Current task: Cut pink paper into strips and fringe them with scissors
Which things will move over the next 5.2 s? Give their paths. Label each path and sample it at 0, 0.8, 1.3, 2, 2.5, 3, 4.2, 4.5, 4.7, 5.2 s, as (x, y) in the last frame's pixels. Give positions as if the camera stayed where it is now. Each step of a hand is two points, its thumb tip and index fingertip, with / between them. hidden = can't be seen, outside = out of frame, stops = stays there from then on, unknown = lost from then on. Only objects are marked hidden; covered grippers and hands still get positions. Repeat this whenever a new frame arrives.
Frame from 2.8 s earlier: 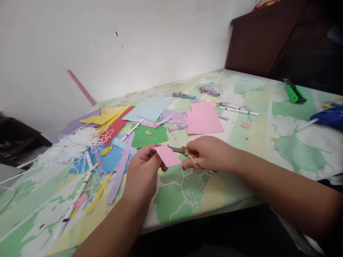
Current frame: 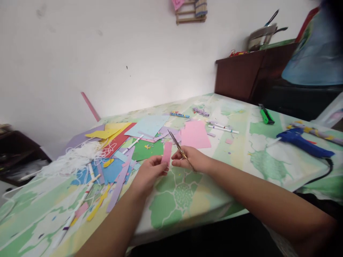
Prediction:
gold-handled scissors: (180, 149) (185, 141) (186, 141) (181, 120) (196, 130) (193, 138) (196, 147) (202, 146) (208, 154) outside
pink paper sheet: (195, 134) (195, 134) (195, 134) (195, 134) (192, 139) (183, 138) (167, 143) (167, 169) (169, 174) hidden
pink paper strip: (167, 154) (174, 158) (172, 159) hidden hidden hidden hidden hidden hidden hidden
left hand: (168, 162)/(168, 161) (169, 163)/(171, 168) (166, 164)/(168, 166) (172, 169)/(170, 170) (174, 171)/(171, 173) (171, 159)/(170, 153) (164, 154)/(169, 152) (159, 158)/(163, 161) (163, 160)/(166, 165) (195, 174)/(201, 177)
right hand: (173, 164)/(176, 162) (177, 155)/(182, 156) (177, 153)/(181, 152) (181, 125)/(185, 126) (198, 133)/(198, 130) (198, 138)/(197, 138) (189, 151)/(187, 152) (192, 154)/(192, 155) (197, 160)/(200, 161) outside

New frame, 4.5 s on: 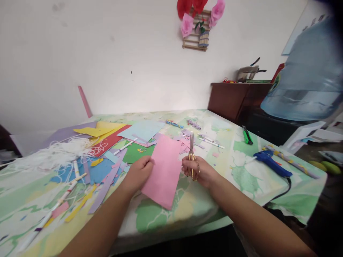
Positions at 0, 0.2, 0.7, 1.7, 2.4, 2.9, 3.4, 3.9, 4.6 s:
gold-handled scissors: (192, 156) (196, 163) outside outside outside outside outside outside outside
pink paper sheet: (164, 170) (165, 175) (217, 238) (230, 225) (224, 218) (223, 215) (224, 212) (219, 214) (213, 220)
left hand: (152, 161)/(156, 166) (155, 164)/(158, 169) (184, 179)/(189, 182) (182, 223)/(185, 233) (197, 235)/(197, 241) (197, 232)/(196, 247) (199, 233)/(198, 249) (195, 236)/(194, 252) (173, 224)/(174, 237)
right hand: (183, 161)/(183, 162) (186, 168)/(189, 169) (245, 256)/outside outside outside outside outside outside outside

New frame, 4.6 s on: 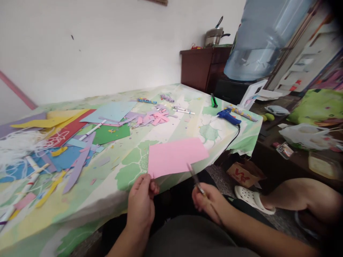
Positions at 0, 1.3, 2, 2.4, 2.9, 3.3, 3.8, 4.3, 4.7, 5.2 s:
gold-handled scissors: (198, 185) (196, 184) (155, 136) (147, 122) (139, 113) (133, 117) (133, 119) (134, 122) (135, 124) (134, 126)
pink paper sheet: (176, 157) (166, 145) (138, 96) (130, 81) (126, 64) (129, 65) (130, 66) (130, 68) (134, 70) (132, 75)
left hand: (150, 174)/(151, 182) (162, 158)/(164, 168) (130, 97)/(132, 101) (123, 90)/(123, 99) (122, 87)/(124, 92) (114, 87)/(115, 94) (112, 88)/(113, 97) (112, 88)/(114, 98) (112, 87)/(113, 97) (101, 76)/(106, 80)
right hand: (196, 192)/(196, 202) (199, 175)/(206, 213) (157, 133)/(154, 157) (147, 118)/(145, 141) (133, 112)/(134, 128) (124, 119)/(128, 131) (122, 123)/(131, 133) (122, 126)/(130, 134) (125, 130)/(126, 135) (125, 134)/(128, 139)

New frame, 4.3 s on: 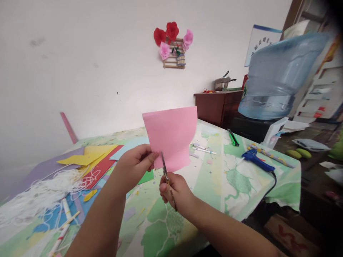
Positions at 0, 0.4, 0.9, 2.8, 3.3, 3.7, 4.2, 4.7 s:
pink paper sheet: (171, 136) (175, 139) (174, 144) (181, 149) (177, 149) (173, 148) (176, 151) (184, 157)
left hand: (158, 154)/(156, 160) (157, 155)/(156, 161) (152, 147)/(153, 148) (160, 155)/(161, 163) (160, 155)/(159, 163) (159, 155)/(156, 165) (160, 158)/(159, 165) (163, 161)/(162, 167)

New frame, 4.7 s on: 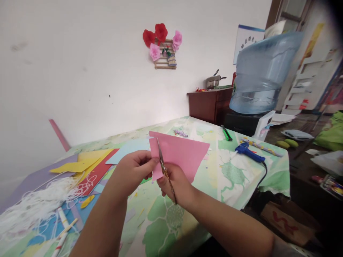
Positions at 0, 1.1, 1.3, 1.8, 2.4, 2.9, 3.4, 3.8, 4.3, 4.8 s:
gold-handled scissors: (165, 171) (170, 167) (169, 168) (169, 165) (195, 178) (169, 170) (168, 176) (168, 177) stops
pink paper sheet: (179, 154) (180, 155) (178, 154) (173, 158) (210, 160) (216, 167) stops
pink paper strip: hidden hidden hidden (153, 163) (137, 172) (148, 185) (150, 179) (150, 179) (153, 179) (154, 179)
left hand: (158, 159)/(158, 165) (164, 157)/(164, 161) (164, 158)/(164, 162) (160, 156)/(159, 163) (144, 163)/(146, 166) (153, 170)/(157, 170) (153, 173)/(156, 174) (154, 176)/(157, 176) (157, 177)/(161, 178) (158, 178)/(161, 180)
right hand: (154, 178)/(155, 183) (165, 169)/(164, 181) (163, 171)/(164, 181) (160, 175)/(167, 173) (195, 188)/(202, 184) (166, 183)/(173, 177) (166, 188)/(173, 181) (166, 190)/(172, 183) stops

